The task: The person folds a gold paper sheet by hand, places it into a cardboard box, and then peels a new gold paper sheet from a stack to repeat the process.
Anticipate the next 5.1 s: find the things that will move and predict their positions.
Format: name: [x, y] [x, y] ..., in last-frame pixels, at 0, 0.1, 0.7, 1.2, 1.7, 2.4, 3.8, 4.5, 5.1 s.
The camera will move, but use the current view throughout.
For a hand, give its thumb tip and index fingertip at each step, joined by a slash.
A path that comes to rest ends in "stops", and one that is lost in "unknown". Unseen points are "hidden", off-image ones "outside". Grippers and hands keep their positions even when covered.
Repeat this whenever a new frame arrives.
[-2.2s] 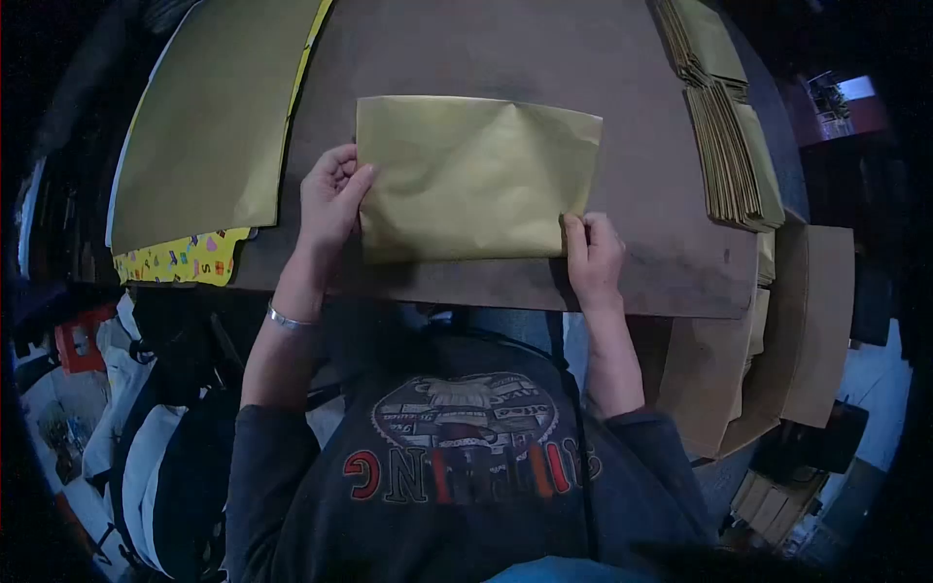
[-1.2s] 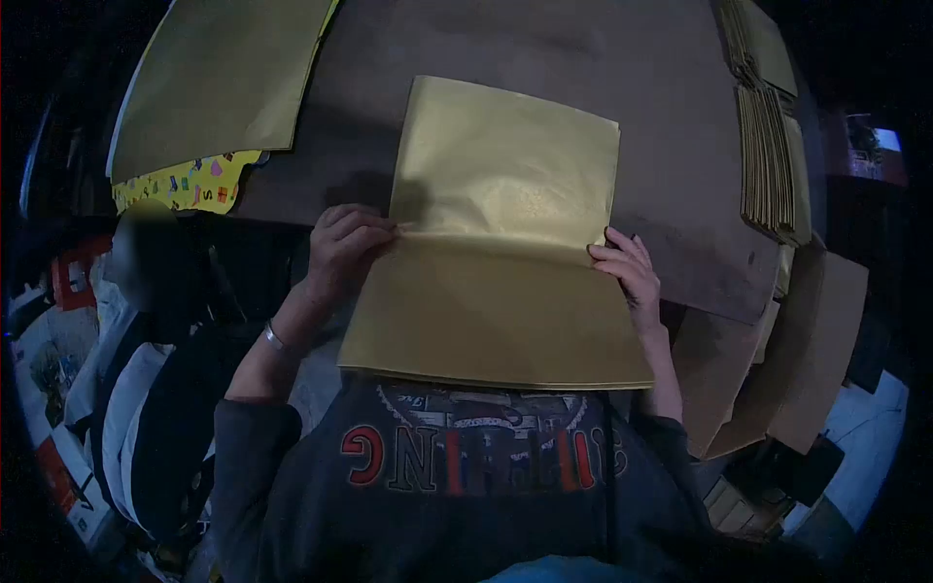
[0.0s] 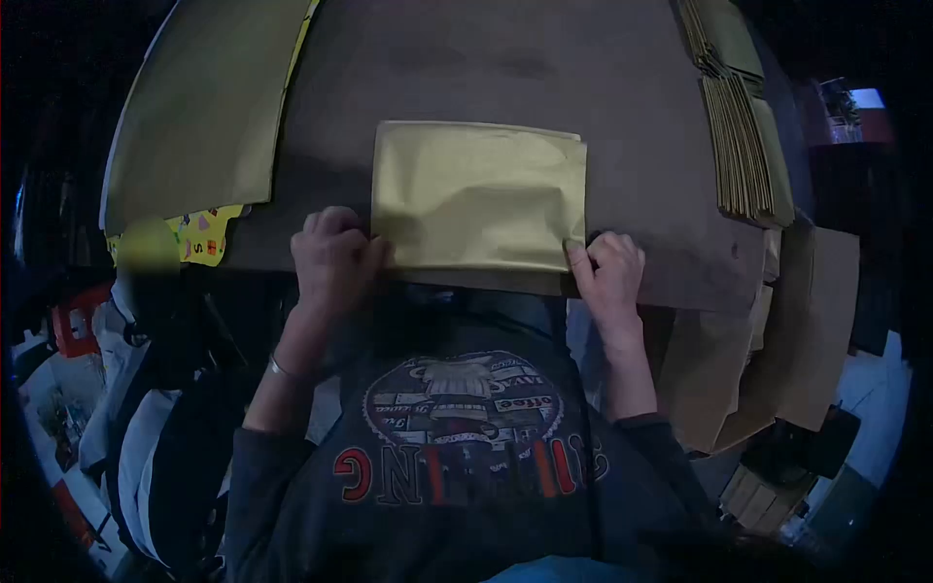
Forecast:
small folded gold paper sheet: [478, 198] [478, 196] [479, 192] [482, 193] [473, 194] [472, 195] [476, 196] [471, 196] [517, 169]
left hand: [377, 245]/[363, 252] [378, 245]/[364, 251] [408, 204]/[396, 185] [459, 199]/[462, 152] [428, 181]/[422, 121] [408, 152]/[403, 105] [419, 242]/[396, 179] [397, 202]/[387, 122] [349, 121]/[343, 105]
right hand: [572, 247]/[585, 263] [572, 244]/[585, 259] [576, 233]/[586, 255] [560, 209]/[578, 198] [505, 181]/[531, 132] [481, 227]/[496, 173] [435, 204]/[442, 149] [494, 198]/[517, 142] [405, 227]/[405, 213]

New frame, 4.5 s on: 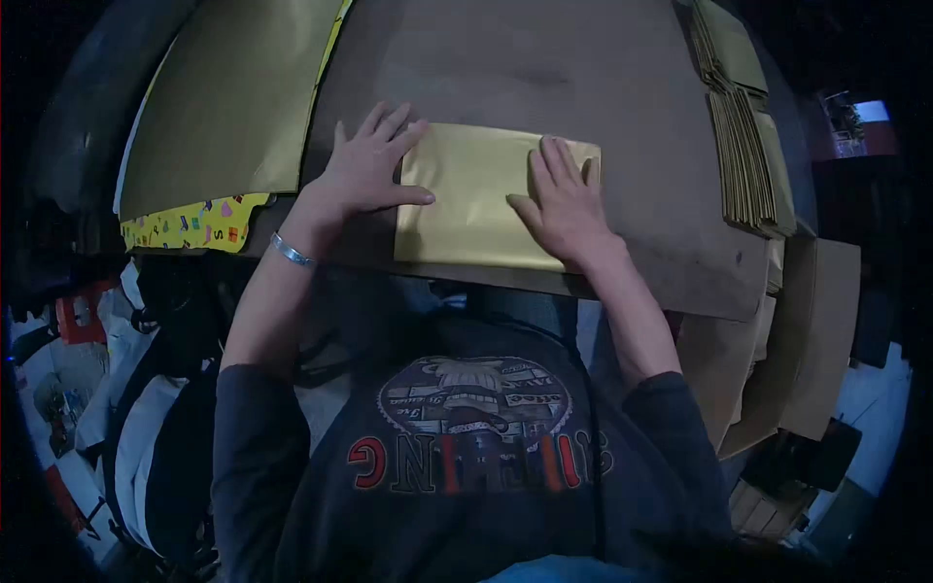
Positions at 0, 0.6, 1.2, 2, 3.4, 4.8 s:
small folded gold paper sheet: [496, 197] [626, 203] [857, 128] [779, 165] [786, 175] [774, 155]
left hand: [424, 199]/[418, 123] [380, 120]/[375, 104] [389, 129]/[382, 121] [390, 129]/[383, 122] [389, 129]/[382, 120] [371, 147]/[366, 139]
right hand: [517, 200]/[540, 148] [436, 221]/[435, 208] unknown

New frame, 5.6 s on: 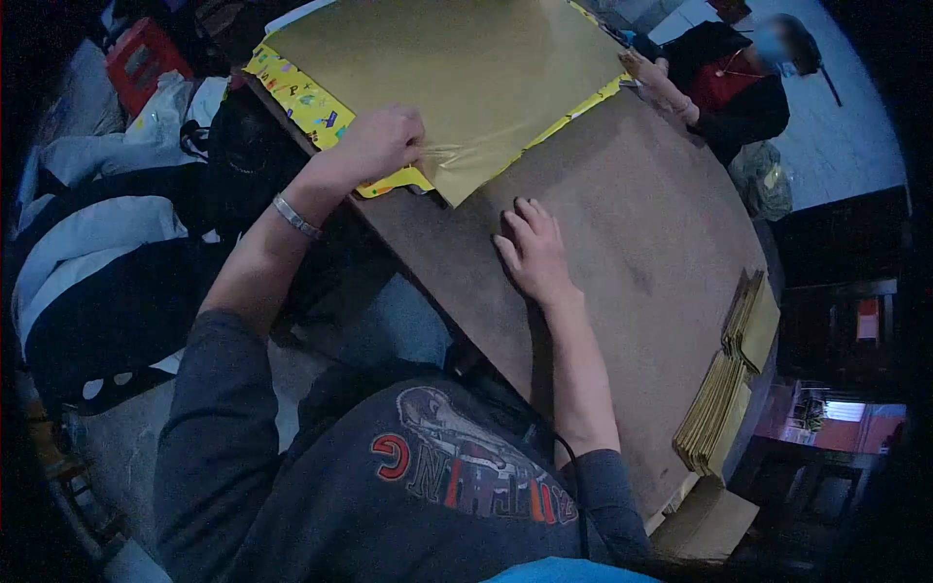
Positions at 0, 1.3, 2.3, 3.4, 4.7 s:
left hand: [415, 151]/[409, 146] [444, 190]/[452, 176] [445, 156]/[442, 152] [440, 164]/[438, 159] [424, 147]/[426, 144]
right hand: [500, 241]/[510, 212] [478, 202]/[490, 172] [465, 209]/[476, 182] [461, 200]/[474, 177] [462, 202]/[478, 179]

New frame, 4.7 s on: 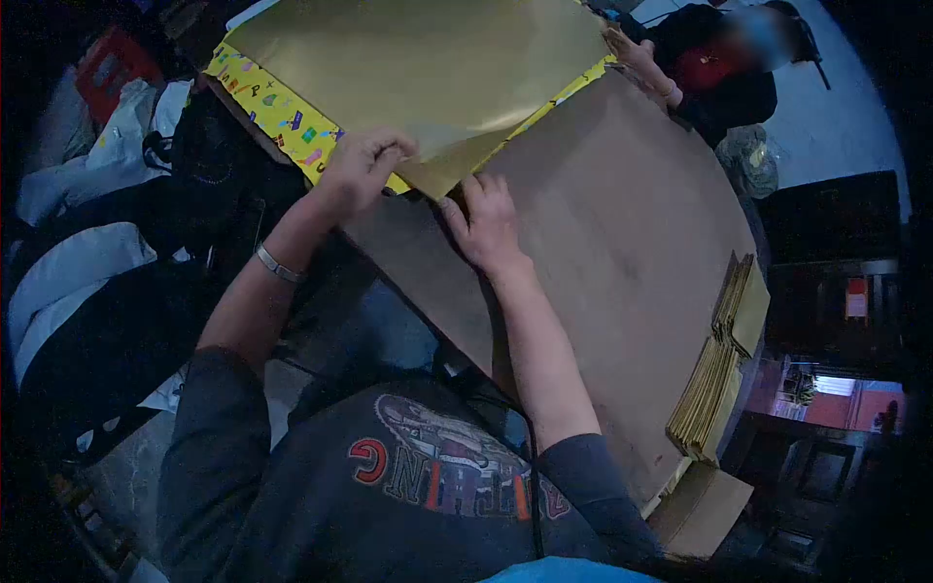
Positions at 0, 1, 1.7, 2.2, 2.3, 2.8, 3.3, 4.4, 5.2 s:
large gold paper sheet: [423, 69] [419, 68] [416, 58] [420, 54] [421, 55] [422, 57] [426, 54] [438, 43] [454, 49]
left hand: [399, 147]/[401, 143] [424, 172]/[418, 166] [429, 161]/[416, 161] [419, 142]/[417, 147] [420, 149]/[415, 149] [427, 150]/[415, 147] [421, 128]/[418, 142] [401, 112]/[406, 109] [478, 183]/[485, 176]
right hand: [442, 203]/[459, 177] [443, 199]/[459, 177] [445, 201]/[461, 181] [449, 201]/[460, 174] [450, 201]/[462, 174] [461, 190]/[474, 163] [446, 191]/[458, 168] [451, 190]/[462, 163] [456, 205]/[464, 189]

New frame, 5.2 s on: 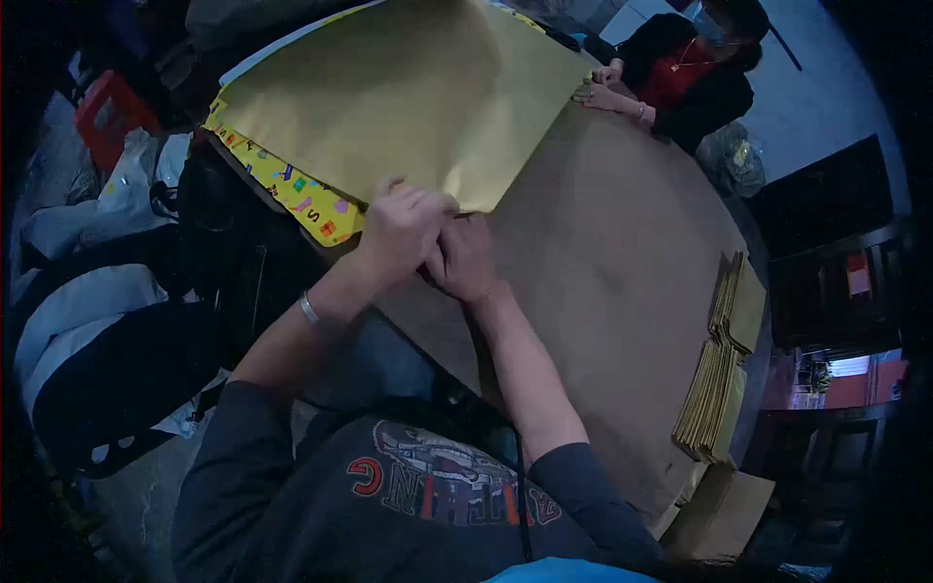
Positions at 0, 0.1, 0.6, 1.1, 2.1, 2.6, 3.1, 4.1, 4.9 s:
large gold paper sheet: [411, 99] [416, 107] [419, 197] [427, 198] [548, 254] [702, 331] [582, 297] [567, 317] [576, 319]
left hand: [445, 216]/[450, 209] [455, 240]/[461, 231] [517, 426]/[527, 422] [318, 114]/[296, 93] [275, 49]/[299, 49] outside/[588, 52] [575, 139]/[567, 156] [518, 230]/[494, 225] [509, 234]/[497, 221]
right hand: [431, 239]/[437, 223] [453, 233]/[462, 215] [583, 222]/[575, 232] [581, 224]/[576, 232] [776, 334]/[747, 325] [837, 492]/[828, 452] [753, 321]/[742, 330] [686, 333]/[685, 338] [667, 389]/[665, 397]

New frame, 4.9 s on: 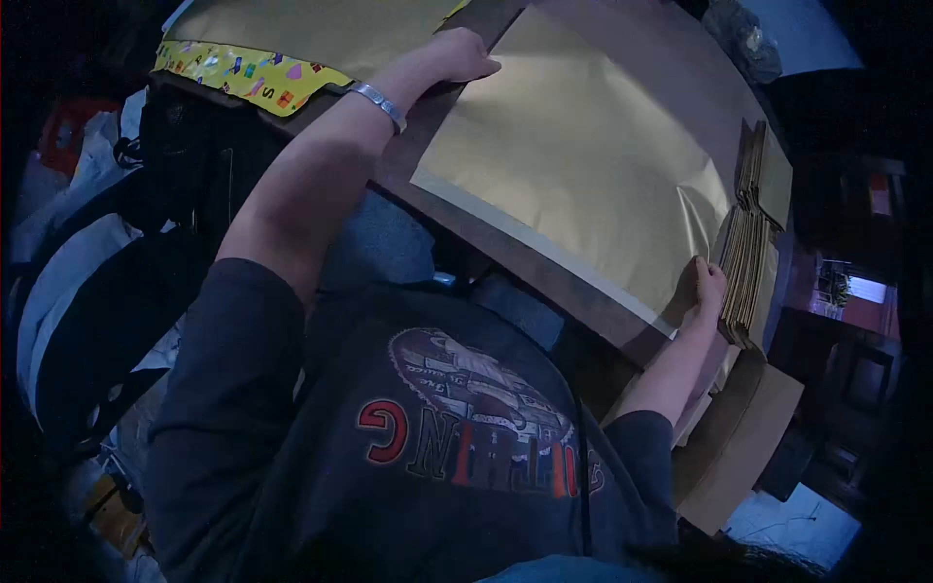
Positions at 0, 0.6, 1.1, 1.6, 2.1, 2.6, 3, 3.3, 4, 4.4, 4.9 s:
large gold paper sheet: [586, 168] [585, 167] [582, 168] [582, 167] [589, 175] [590, 185] [594, 186] [592, 184] [586, 170] [583, 161] [595, 160]
left hand: [492, 72]/[478, 64] [464, 88]/[467, 75] [462, 93]/[468, 86] [457, 94]/[465, 89] [464, 100]/[469, 92] [473, 121]/[467, 93] [478, 125]/[468, 93] [477, 124]/[469, 92] [465, 127]/[470, 93] [457, 127]/[469, 90] [467, 128]/[479, 94]
right hand: [696, 256]/[693, 266] [700, 258]/[697, 269] [699, 257]/[695, 270] [701, 259]/[694, 272] [696, 257]/[697, 271] [689, 258]/[689, 265] [691, 260]/[695, 271] [634, 210]/[656, 198] [639, 136]/[660, 130] [686, 161]/[707, 162] [697, 165]/[713, 167]

